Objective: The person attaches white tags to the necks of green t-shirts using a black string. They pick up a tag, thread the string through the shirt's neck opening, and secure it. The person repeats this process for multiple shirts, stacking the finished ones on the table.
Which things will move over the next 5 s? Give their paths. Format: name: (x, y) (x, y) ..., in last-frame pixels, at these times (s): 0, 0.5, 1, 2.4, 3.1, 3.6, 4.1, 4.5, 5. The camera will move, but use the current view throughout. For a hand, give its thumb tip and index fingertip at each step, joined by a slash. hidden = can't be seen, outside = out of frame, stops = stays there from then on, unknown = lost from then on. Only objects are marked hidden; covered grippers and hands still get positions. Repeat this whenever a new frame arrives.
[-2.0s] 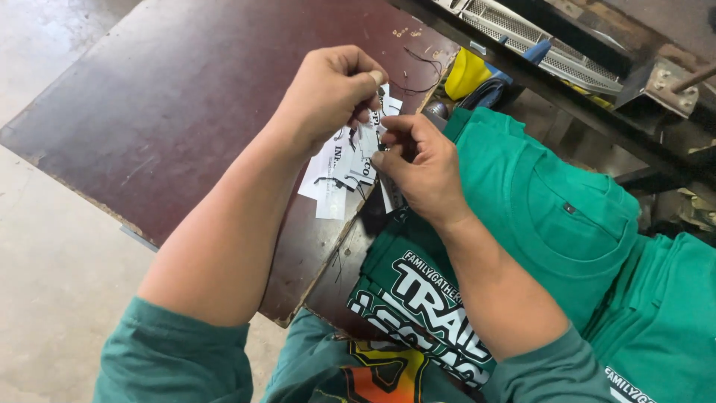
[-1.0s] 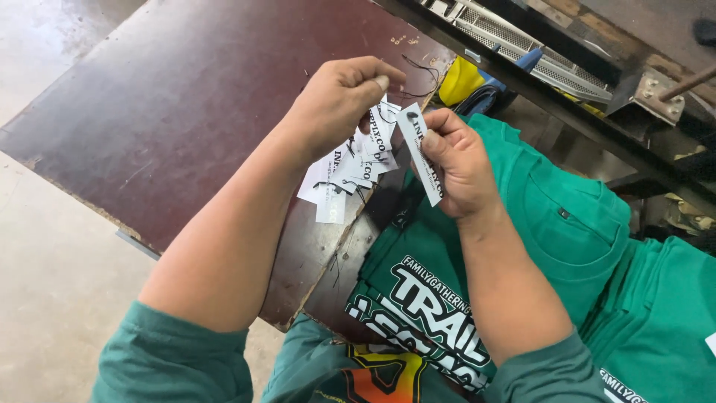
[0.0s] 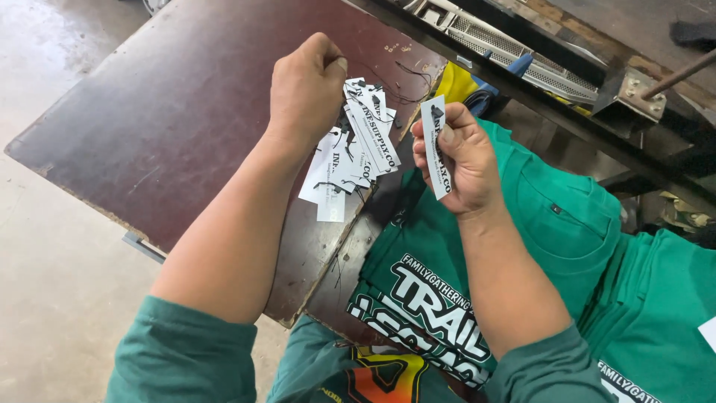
white printed hang tag: (436, 148) (439, 147) (482, 191) (519, 278) (503, 270) (504, 275) (506, 279) stops
black tag string: (346, 85) (363, 65) (414, 101) (565, 223) (539, 230) (538, 241) (545, 247) (538, 245) (545, 249)
left hand: (335, 64)/(339, 70) (341, 55)/(346, 61) (407, 101)/(420, 89) (573, 236)/(594, 202) (543, 222)/(509, 228) (538, 217)/(530, 227) (544, 237)/(537, 236) (534, 237)/(536, 229) (541, 239)/(540, 222)
right hand: (440, 131)/(439, 119) (445, 130)/(444, 113) (483, 177)/(480, 161) (535, 221)/(532, 223) (539, 228)/(531, 244) (547, 248)/(543, 256) (557, 247)/(546, 258) (547, 248)/(544, 249) (550, 259)/(560, 247)

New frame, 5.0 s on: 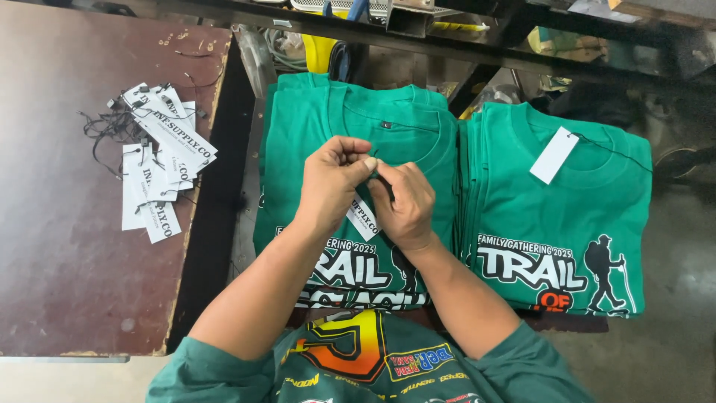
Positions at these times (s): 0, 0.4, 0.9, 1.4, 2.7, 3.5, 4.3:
black tag string: (373, 170) (375, 173) (373, 168) (372, 170) (363, 158) stops
left hand: (373, 163)/(369, 148) (374, 163)/(369, 150) (363, 164)/(372, 152) (361, 159)/(369, 149) (366, 117)/(366, 119) stops
right hand: (366, 178)/(374, 164) (367, 183)/(379, 166) (380, 150)/(375, 157) (393, 136)/(383, 142) (388, 129)/(390, 125) (389, 116)/(394, 119) (393, 125)/(397, 124)

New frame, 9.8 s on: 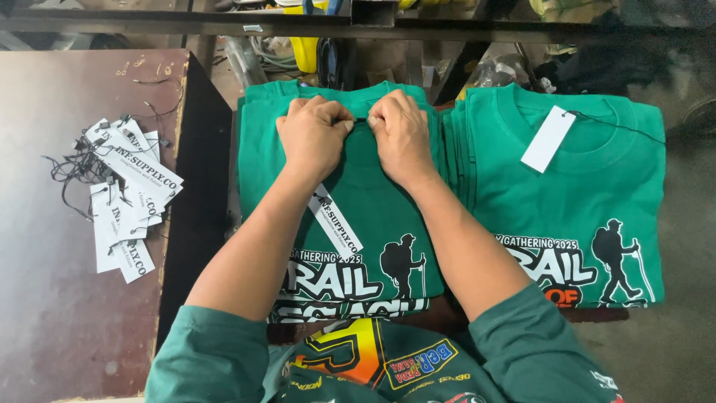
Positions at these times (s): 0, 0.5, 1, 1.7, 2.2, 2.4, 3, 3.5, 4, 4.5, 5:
right hand: (370, 121)/(377, 124) (369, 121)/(377, 124) (370, 120)/(378, 125) (370, 120)/(378, 124) (369, 120)/(378, 124) (370, 120)/(378, 124) (358, 120)/(360, 119) (365, 116)/(370, 120) (363, 121)/(364, 116) (375, 124)/(379, 123) (374, 121)/(377, 124)

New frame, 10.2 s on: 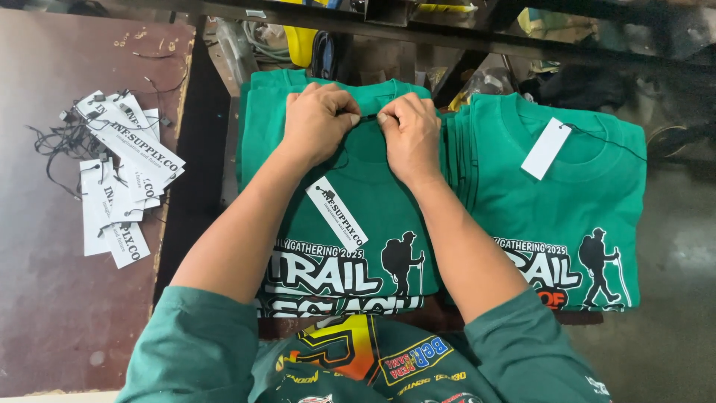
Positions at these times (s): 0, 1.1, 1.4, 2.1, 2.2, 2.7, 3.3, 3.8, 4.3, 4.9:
left hand: (356, 119)/(353, 116) (360, 114)/(357, 112) (360, 117)/(358, 114) (364, 112)/(362, 112) (363, 102)/(360, 108) (362, 117)/(355, 116) (355, 111)/(354, 110) (356, 117)/(352, 113) (357, 109)/(352, 112) (355, 106)/(349, 110)
right hand: (380, 117)/(385, 122) (380, 117)/(384, 123) (380, 117)/(384, 122) (380, 119)/(385, 123) (379, 118)/(383, 122) (379, 118)/(384, 122) (374, 122)/(381, 116) (373, 125)/(379, 116) (375, 123)/(379, 117) (369, 116)/(371, 117)

